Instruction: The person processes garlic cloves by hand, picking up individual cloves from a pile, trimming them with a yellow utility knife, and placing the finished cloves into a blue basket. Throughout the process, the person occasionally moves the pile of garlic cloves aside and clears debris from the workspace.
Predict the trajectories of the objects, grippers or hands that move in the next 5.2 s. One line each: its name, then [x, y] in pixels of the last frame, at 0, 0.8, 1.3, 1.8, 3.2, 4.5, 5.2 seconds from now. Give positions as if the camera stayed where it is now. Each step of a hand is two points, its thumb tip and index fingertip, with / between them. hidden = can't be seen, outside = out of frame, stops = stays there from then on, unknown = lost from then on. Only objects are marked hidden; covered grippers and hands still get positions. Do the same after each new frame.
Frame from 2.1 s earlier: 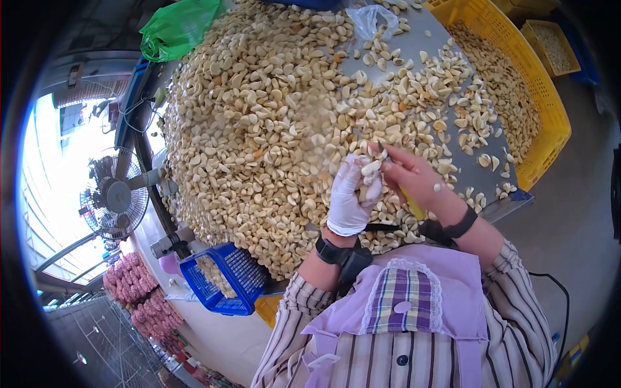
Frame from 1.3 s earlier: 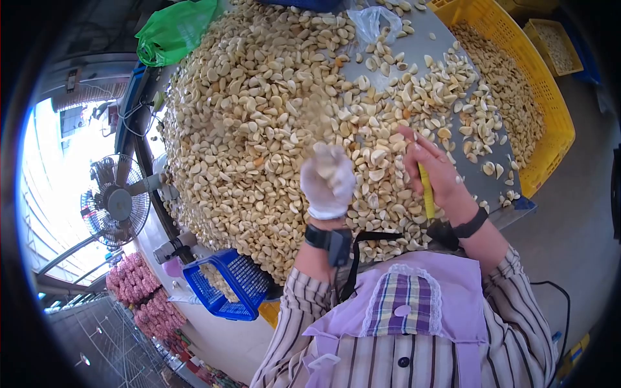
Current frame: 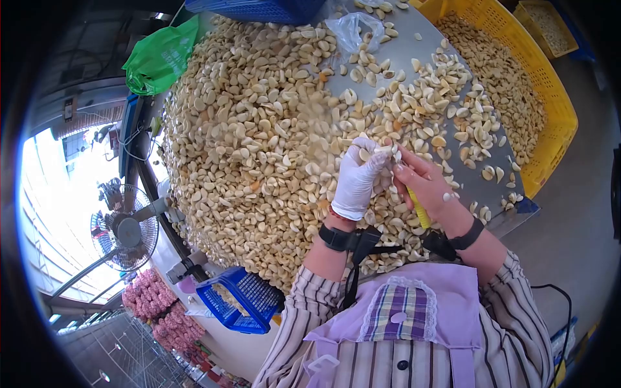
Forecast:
yellow utility knife: [415, 201] [418, 190] [420, 199] [365, 272] [434, 252] [524, 182] [544, 189]
handful of garlic cloves: [374, 155] [347, 149] [334, 147] [324, 272] hidden hidden [415, 222]
left hand: [379, 150]/[377, 150] [308, 130]/[316, 124] [338, 145]/[337, 141] [323, 265]/[320, 253] [320, 232]/[307, 229] [423, 217]/[426, 215] [409, 211]/[418, 205]
right hand: [398, 168]/[389, 148] [405, 155]/[390, 142] [407, 162]/[393, 144] [352, 280]/[344, 235] [428, 221]/[415, 192] [540, 144]/[519, 128] [565, 158]/[549, 141]

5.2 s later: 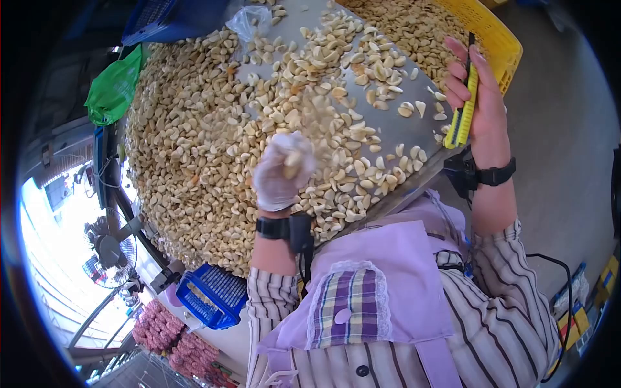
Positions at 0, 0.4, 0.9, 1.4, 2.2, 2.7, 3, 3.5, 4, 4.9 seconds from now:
yellow utility knife: [465, 97] [419, 76] [410, 72] [389, 90] [345, 156] [336, 154] [338, 127] [308, 142] [342, 127] [351, 100]
handful of garlic cloves: [292, 163] [263, 158] [232, 153] [248, 155] [275, 159] [233, 194] [243, 186] [257, 176] hidden hidden
left hand: [280, 153]/[292, 146] [327, 135]/[324, 128] [213, 133]/[227, 121] [329, 153]/[324, 143] [268, 149]/[273, 131] [231, 194]/[231, 185] [286, 143]/[277, 131] [250, 164]/[258, 158] [270, 132]/[260, 126] [245, 102]/[243, 110]
right hand: [476, 52]/[448, 43] [418, 25]/[389, 24] [406, 20]/[377, 23] [376, 42]/[357, 48] [311, 137]/[300, 110] [305, 139]/[295, 125] [309, 90]/[296, 87] [291, 148]/[282, 119] [311, 88]/[304, 79] [332, 51]/[320, 57]

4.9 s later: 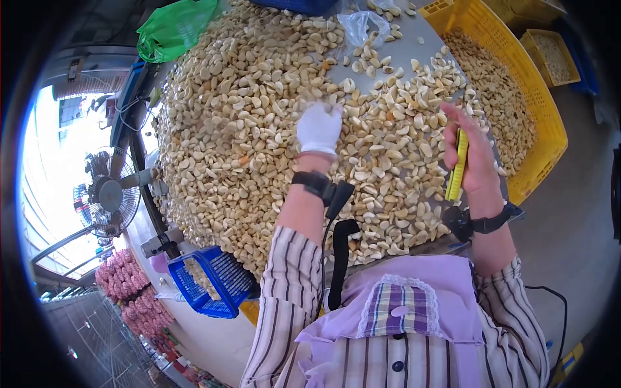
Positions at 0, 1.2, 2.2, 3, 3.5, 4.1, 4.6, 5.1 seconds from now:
yellow utility knife: [459, 160] [408, 174] [405, 202] [379, 209] [375, 218] [425, 188] [420, 190] [376, 218]
handful of garlic cloves: hidden [372, 160] [344, 199] [346, 200] [335, 211] [195, 277] hidden hidden
left hand: [337, 106]/[328, 111] [381, 156]/[379, 151] [325, 170]/[344, 173] [324, 183]/[347, 177] [345, 208]/[342, 198] [182, 274]/[183, 273] [340, 220]/[323, 205] [339, 211]/[340, 200]
right hand: [464, 112]/[445, 107] [391, 180]/[395, 137] [388, 180]/[378, 156] [369, 222]/[355, 181] [368, 229]/[351, 187] [417, 155]/[402, 132] [410, 153]/[396, 137] [367, 226]/[352, 186]

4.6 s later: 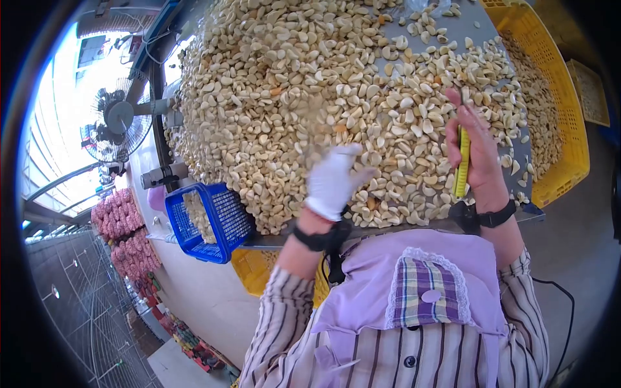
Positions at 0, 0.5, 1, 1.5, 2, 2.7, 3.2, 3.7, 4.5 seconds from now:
yellow utility knife: [464, 153] [416, 169] [423, 154] [427, 190] [483, 120] [563, 146] [505, 173] [496, 174] [548, 155]
handful of garlic cloves: hidden [382, 158] [378, 158] [367, 180] hidden hidden [485, 125] [473, 122] hidden
small pile of garlic cloves: [451, 85] [451, 85] [451, 85] [451, 85] [487, 90] [517, 69] stops
left hand: [369, 170]/[355, 151] [378, 153]/[379, 144] [375, 155]/[379, 142] [355, 183]/[361, 172] [449, 128]/[445, 113] [484, 129]/[484, 121] [484, 132]/[476, 116] [471, 122]/[468, 112] [439, 76]/[440, 63]
right hand: [462, 111]/[448, 95] [406, 176]/[396, 131] [408, 157]/[397, 125] [405, 173]/[384, 148] [478, 128]/[481, 101] [576, 108]/[562, 97] [502, 147]/[491, 120] [491, 140]/[477, 118] [571, 125]/[549, 108]

